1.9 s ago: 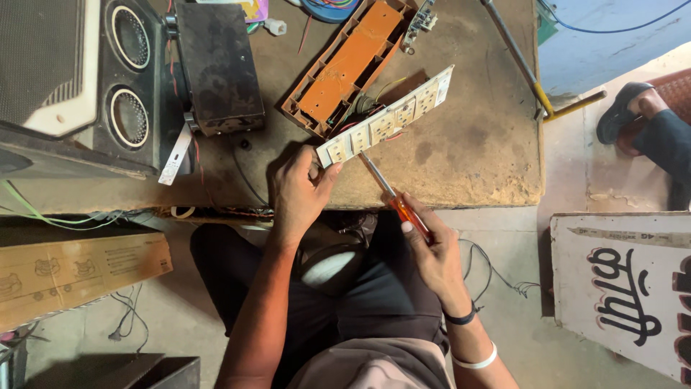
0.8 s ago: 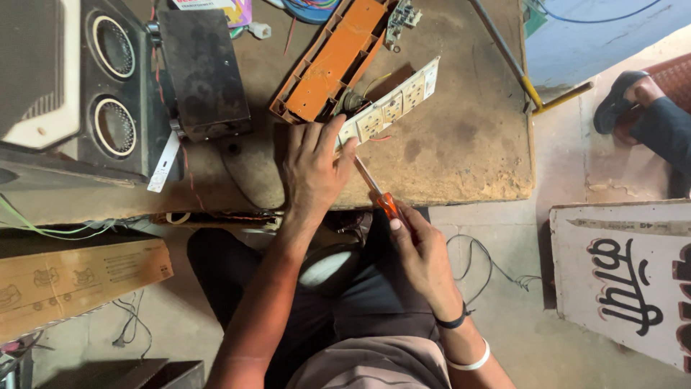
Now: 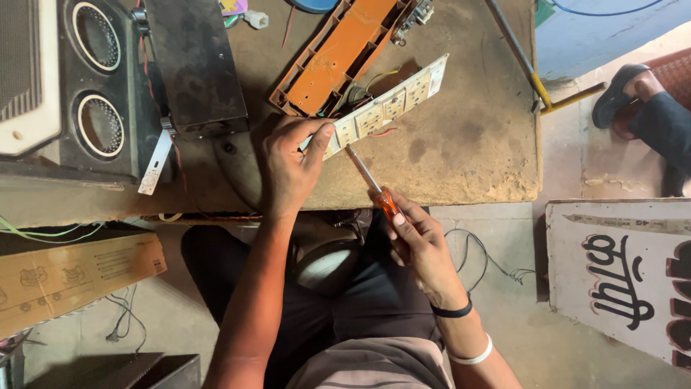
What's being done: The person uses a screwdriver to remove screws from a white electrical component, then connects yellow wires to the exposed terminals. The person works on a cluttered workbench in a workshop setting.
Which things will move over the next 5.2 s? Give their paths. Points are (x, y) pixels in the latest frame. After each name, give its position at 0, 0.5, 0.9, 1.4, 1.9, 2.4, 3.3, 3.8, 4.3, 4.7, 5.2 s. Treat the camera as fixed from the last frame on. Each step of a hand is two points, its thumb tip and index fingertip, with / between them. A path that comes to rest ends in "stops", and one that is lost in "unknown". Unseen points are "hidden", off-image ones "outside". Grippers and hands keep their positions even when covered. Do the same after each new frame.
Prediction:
white socket panel: (379, 112) (378, 112) (393, 118) (394, 139) (384, 142) stops
red-handled screwdriver: (383, 197) (382, 202) (502, 107) (481, 80) (457, 79) (455, 81) (421, 113) (432, 128) (418, 131) stops
orange plastic housing with bulb holder: (338, 50) (338, 50) (338, 50) (338, 50) (369, 66) (366, 60) (318, 47) (332, 53) stops
left hand: (331, 128)/(329, 122) (334, 132)/(331, 121) (353, 156)/(350, 138) (348, 160)/(346, 144) (358, 125)/(315, 62) (334, 139)/(312, 83) (337, 127)/(276, 86) (341, 131)/(292, 80) (343, 136)/(296, 92) stops
right hand: (397, 217)/(387, 193) (405, 218)/(384, 202) (484, 136)/(498, 111) (447, 108)/(475, 92) (439, 109)/(463, 92) (451, 107)/(462, 94) (437, 132)/(442, 116) (472, 125)/(489, 114) (451, 137)/(472, 126) stops

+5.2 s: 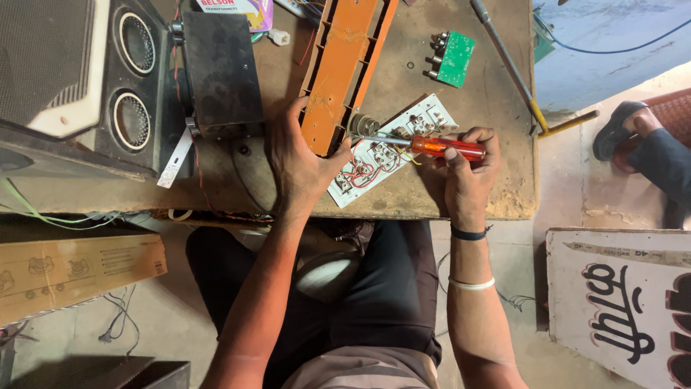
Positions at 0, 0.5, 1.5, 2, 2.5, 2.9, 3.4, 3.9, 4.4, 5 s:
red-handled screwdriver: (419, 144) (409, 150) (408, 148) (406, 152) (408, 145) (411, 138) (443, 140) (438, 135) (438, 134) (440, 129)
orange plastic housing with bulb holder: (342, 65) (328, 53) (325, 59) (323, 61) (328, 62) (329, 61) (341, 65) (355, 69) (365, 76) (364, 77)
left hand: (348, 143)/(309, 99) (343, 134)/(300, 95) (345, 133)/(298, 96) (342, 134)/(300, 99) (345, 136)/(300, 96) (344, 132)/(301, 98) (348, 142)/(305, 102) (353, 147)/(309, 104) (342, 150)/(293, 88) (337, 148)/(304, 89)
right hand: (450, 148)/(469, 141) (432, 158)/(451, 154) (431, 153)/(437, 155) (428, 162)/(439, 160) (436, 149)/(439, 156) (440, 134)/(439, 146) (480, 137)/(470, 141) (470, 139)/(464, 143) (471, 140)/(464, 143) (476, 139)/(467, 142)

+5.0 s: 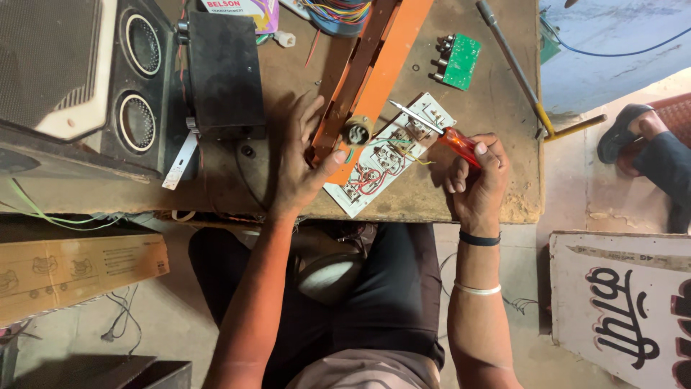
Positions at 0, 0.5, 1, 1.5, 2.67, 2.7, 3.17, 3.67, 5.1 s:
white socket panel: (390, 155) (390, 155) (390, 155) (390, 155) (386, 139) (384, 139) (384, 139) (384, 143) (398, 144)
red-handled screwdriver: (446, 134) (445, 133) (495, 98) (489, 108) (463, 112) stops
orange plastic housing with bulb holder: (370, 82) (381, 104) (372, 92) (373, 101) (377, 93) (376, 87) (378, 97) stops
left hand: (343, 153)/(310, 94) (370, 176)/(340, 108) (331, 134)/(312, 114) (289, 124)/(305, 133) (375, 174)/(350, 157) (378, 175)/(352, 153) (375, 174)/(355, 135) (371, 176)/(370, 165) (369, 160)/(353, 165)
right hand: (482, 145)/(472, 147) (483, 143)/(473, 144) (483, 138)/(489, 121) (447, 139)/(459, 125) (401, 178)/(396, 168) (402, 179)/(396, 169) (425, 185)/(415, 178) (419, 184)/(412, 176) outside

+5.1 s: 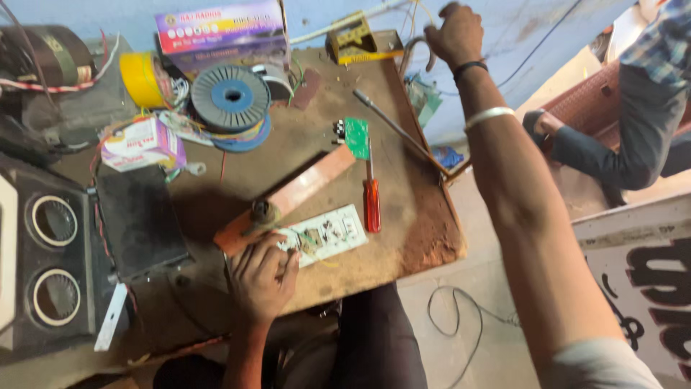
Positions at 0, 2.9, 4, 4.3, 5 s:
white socket panel: (309, 240) (293, 257) stops
long yellow wire pair: (415, 17) (398, 235) (209, 357) outside outside
left hand: (296, 255)/(282, 265) (440, 267)/(425, 219) outside/(33, 388) (97, 325)/(58, 328) (278, 319)/(280, 325)

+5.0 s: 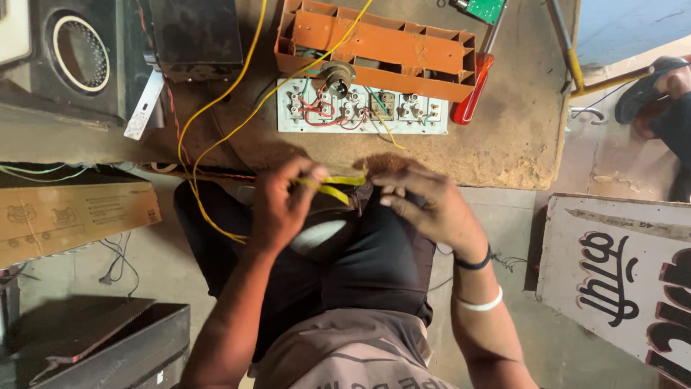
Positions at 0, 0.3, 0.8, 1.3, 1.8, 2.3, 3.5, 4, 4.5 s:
long yellow wire pair: (205, 211) (211, 202) (214, 210) (211, 207) (208, 201) (208, 200) (206, 193) (201, 191) (198, 191)
left hand: (325, 172)/(323, 179) (335, 149)/(333, 158) (341, 147)/(343, 143) (383, 154)/(384, 140) (381, 158)/(380, 149) (372, 167)/(384, 156) (373, 163)/(384, 152) (375, 162)/(397, 146) (374, 159)/(388, 141)
right hand: (386, 202)/(377, 177) (380, 167)/(378, 142) (391, 160)/(403, 158) (401, 147)/(408, 145) (411, 147)/(410, 140) (418, 151)/(415, 137) (402, 152)/(404, 140) (401, 156)/(407, 145) (396, 154)/(400, 149)

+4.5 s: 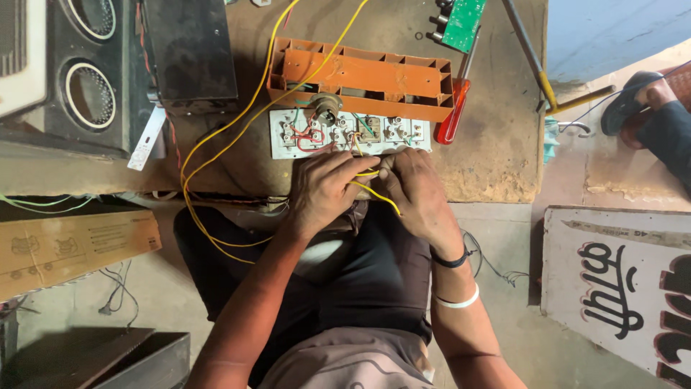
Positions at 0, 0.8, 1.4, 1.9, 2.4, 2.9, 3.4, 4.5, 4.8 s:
long yellow wire pair: (194, 216) (190, 208) (191, 209) (186, 195) (184, 197) (229, 138) (267, 93) (264, 103) (265, 105)
left hand: (362, 179)/(373, 162) (361, 174)/(368, 159) (355, 175)/(365, 158) (356, 170)/(360, 157) (356, 170)/(357, 162) (336, 174)/(352, 163) (334, 161)/(338, 155) (338, 179)/(337, 174) (337, 180)/(337, 172)
right hand: (382, 174)/(386, 169) (377, 175)/(384, 165) (382, 159)/(382, 161) (365, 174)/(373, 162) (368, 170)/(371, 163) (366, 174)/(370, 165) (368, 174)/(371, 169) (362, 179)/(364, 171) (361, 179)/(366, 172)

